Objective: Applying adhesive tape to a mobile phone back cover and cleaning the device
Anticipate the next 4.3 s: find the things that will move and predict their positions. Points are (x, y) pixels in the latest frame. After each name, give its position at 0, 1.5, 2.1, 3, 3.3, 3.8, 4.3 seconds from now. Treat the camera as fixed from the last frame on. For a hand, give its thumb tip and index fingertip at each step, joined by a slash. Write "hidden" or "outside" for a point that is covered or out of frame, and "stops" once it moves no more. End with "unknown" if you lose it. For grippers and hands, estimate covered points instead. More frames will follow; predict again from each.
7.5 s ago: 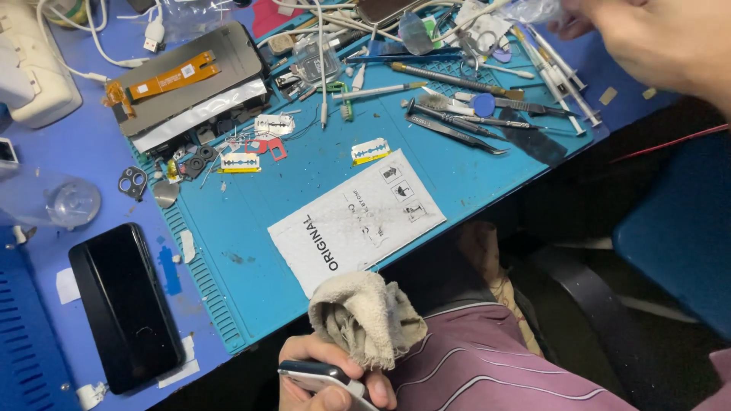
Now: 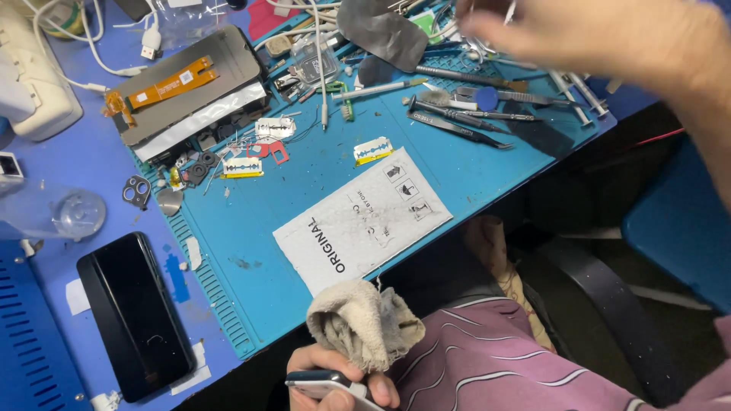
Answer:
dark-handled brush: (471, 79) (488, 63) (429, 115) (487, 97) (487, 38) (434, 112) (504, 31)
black tweezers: (457, 127) (457, 127) (436, 91) (452, 77) (451, 86) (450, 97) hidden
small white-handled brush: (445, 100) (397, 121) (392, 116) stops
right hand: (472, 28)/(467, 15) (487, 80)/(516, 63) (450, 122)/(457, 93) (432, 90)/(430, 96) (478, 67)/(471, 64) (478, 127)/(500, 98) (477, 26)/(474, 41)

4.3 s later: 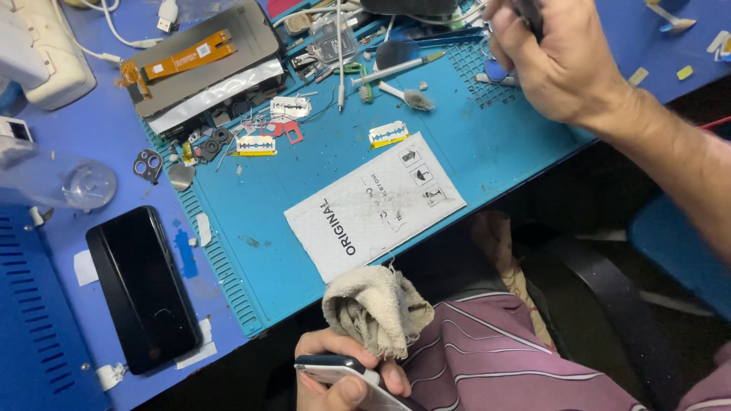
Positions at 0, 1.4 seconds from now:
dark-handled brush: (530, 16) (561, 18)
right hand: (503, 10)/(498, 27) (538, 41)/(564, 18)

